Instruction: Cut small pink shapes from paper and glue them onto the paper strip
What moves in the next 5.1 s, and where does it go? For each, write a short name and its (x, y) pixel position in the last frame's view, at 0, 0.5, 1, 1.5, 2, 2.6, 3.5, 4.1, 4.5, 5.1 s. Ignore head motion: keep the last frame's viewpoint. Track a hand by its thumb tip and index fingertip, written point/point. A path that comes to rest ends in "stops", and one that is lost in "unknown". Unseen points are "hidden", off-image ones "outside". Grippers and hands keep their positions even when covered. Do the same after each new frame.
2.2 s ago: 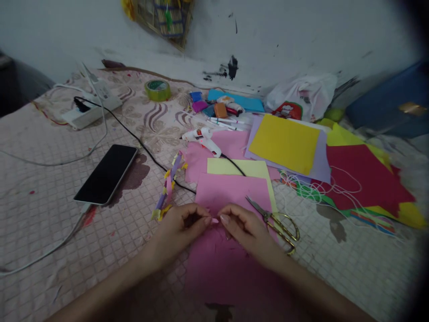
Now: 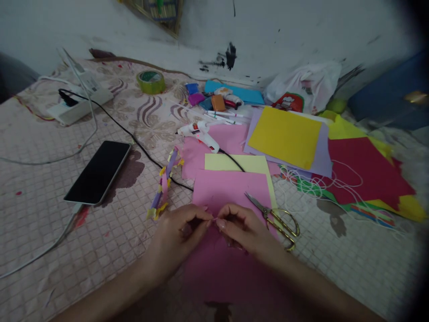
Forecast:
white hot glue gun: (199, 131) (199, 131) (199, 131) (199, 131) (199, 131) (199, 131) (211, 116) (215, 161) (211, 163) (216, 155)
small pink paper shape: (214, 219) (215, 220) (216, 220) (215, 220) (214, 224) (211, 222) (151, 180) (154, 195) (153, 197) (137, 178)
left hand: (208, 222)/(213, 222) (208, 224)/(215, 222) (210, 224)/(216, 222) (207, 222)/(214, 221) (213, 224)/(212, 225) (210, 222)/(210, 222) (151, 184)/(150, 182) (148, 194)/(150, 195) (149, 195)/(150, 196) (133, 183)/(133, 181)
right hand: (216, 221)/(220, 226) (216, 220)/(219, 227) (217, 221)/(220, 226) (216, 225)/(217, 228) (217, 224)/(218, 230) (222, 217)/(222, 229) (208, 137)/(210, 138) (210, 182)/(219, 174) (210, 184)/(216, 176) (213, 174)/(218, 168)

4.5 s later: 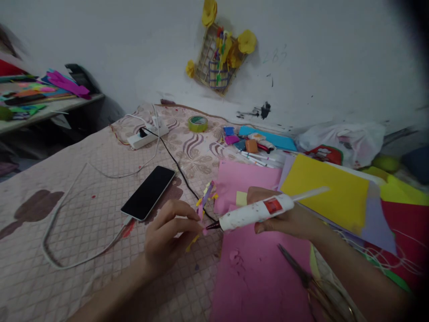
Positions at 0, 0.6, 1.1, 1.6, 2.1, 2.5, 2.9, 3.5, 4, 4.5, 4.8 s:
white hot glue gun: (259, 212) (262, 204) (271, 185) (273, 185) (276, 183) (272, 181) (258, 179) (247, 175) (247, 175) (271, 169) (288, 175)
small pink paper shape: (205, 232) (194, 210) (188, 227) (190, 228) (190, 230) hidden hidden hidden hidden hidden hidden
small pink paper shape: hidden hidden hidden hidden hidden (235, 256) (235, 256) (233, 252) (235, 244) (228, 234) (217, 222)
left hand: (197, 226)/(202, 230) (186, 212)/(188, 211) (187, 227)/(182, 231) (186, 230)/(186, 232) (180, 221)/(181, 211) (229, 257)/(231, 260) (235, 257)/(233, 258) (228, 251)/(230, 255) (235, 245)/(231, 247) (228, 234)/(224, 236) (217, 223)/(211, 224)
right hand: (252, 230)/(257, 222) (254, 219)/(258, 214) (260, 198)/(260, 200) (262, 199)/(258, 196) (264, 196)/(261, 196) (261, 194)/(259, 194) (251, 190)/(251, 190) (249, 186)/(247, 179) (245, 186)/(246, 183) (261, 182)/(257, 176) (273, 190)/(267, 185)

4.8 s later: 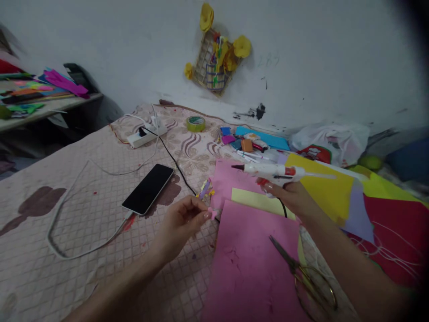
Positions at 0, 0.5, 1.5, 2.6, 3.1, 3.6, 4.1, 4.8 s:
white hot glue gun: (276, 170) (263, 207) (262, 209) (249, 176) stops
small pink paper shape: (212, 213) (206, 219) (207, 224) (186, 218) (187, 222) (186, 226) (187, 224) (189, 223)
left hand: (212, 213)/(207, 215) (200, 218)/(204, 222) (200, 220)/(205, 224) (183, 214)/(182, 217) (183, 219)/(182, 222) (180, 229)/(179, 232) (181, 226)/(181, 228) (184, 224)/(183, 228)
right hand: (264, 185)/(259, 181) (256, 220)/(259, 216) (255, 223)/(260, 218) (245, 186)/(245, 186) (262, 187)/(264, 180) (188, 264)/(190, 237) (179, 257)/(182, 234) (187, 246)/(184, 231)

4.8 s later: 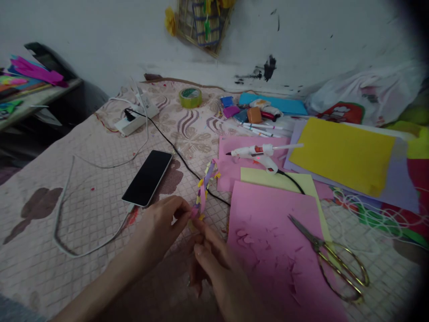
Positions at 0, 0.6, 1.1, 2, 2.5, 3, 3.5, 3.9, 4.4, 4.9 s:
small pink paper shape: hidden hidden hidden hidden (243, 237) (246, 235) (249, 234) (257, 237) (255, 235) (239, 218)
left hand: (189, 214)/(189, 218) (190, 211)/(190, 215) (190, 212)/(190, 216) (182, 212)/(180, 214) (231, 246)/(235, 250) (247, 242)/(248, 244) (245, 239)/(248, 240) (248, 239)/(253, 240) (246, 235)/(251, 238) (241, 220)/(237, 223)
right hand: (194, 239)/(191, 221) (193, 238)/(190, 217) (192, 238)/(189, 216) (250, 234)/(239, 232) (289, 229)/(283, 230) (285, 232)/(279, 237) (283, 232)/(277, 236) (261, 240)/(266, 251) (261, 244)/(259, 250) (261, 166)/(265, 164)

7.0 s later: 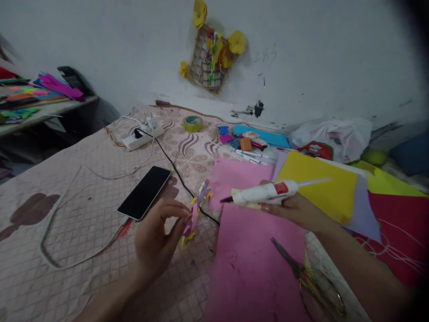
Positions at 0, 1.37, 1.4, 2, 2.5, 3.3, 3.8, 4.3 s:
white hot glue gun: (268, 193) (247, 173) (247, 174) (247, 173) (247, 173) (246, 174) (259, 177) (253, 189)
small pink paper shape: (191, 216) (203, 189) (203, 189) hidden hidden hidden hidden hidden
small pink paper shape: hidden hidden hidden hidden (231, 253) (234, 252) (213, 208) (205, 192)
left hand: (186, 218)/(187, 218) (199, 196)/(198, 196) (199, 196)/(198, 195) (204, 205)/(205, 202) (230, 257)/(228, 256) (232, 250)/(231, 254) (215, 203)/(209, 207) (205, 193)/(203, 197)
right hand: (261, 208)/(259, 204) (249, 184)/(250, 183) (249, 184)/(250, 183) (250, 185)/(249, 182) (249, 185)/(249, 182) (248, 185)/(247, 182) (251, 189)/(248, 188) (248, 200)/(251, 201)

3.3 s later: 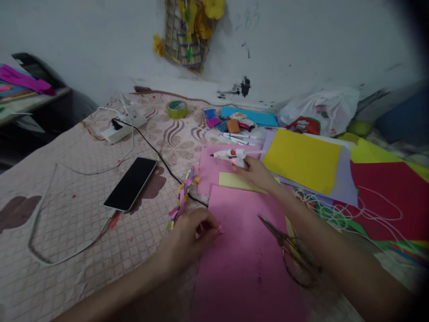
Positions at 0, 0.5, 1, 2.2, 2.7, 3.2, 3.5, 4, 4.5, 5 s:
white hot glue gun: (232, 156) (243, 157) (236, 169) (237, 165) (232, 155) stops
small pink paper shape: (220, 230) (195, 191) (187, 177) (188, 172) (186, 176) hidden hidden hidden hidden hidden
left hand: (217, 228)/(217, 232) (196, 187)/(191, 191) (187, 178)/(186, 183) (185, 176)/(185, 181) (184, 179)/(185, 183) (188, 180)/(189, 185) (188, 180)/(189, 185) (190, 180)/(190, 185) (189, 181)/(189, 184) (181, 191)/(180, 189)
right hand: (235, 167)/(235, 164) (236, 170)/(234, 170) (231, 181)/(235, 182) (232, 176)/(235, 177) (233, 165)/(238, 171) (234, 164)/(242, 170) (234, 164)/(239, 170) (234, 165)/(240, 170) (234, 165)/(239, 168) (234, 165)/(236, 163)

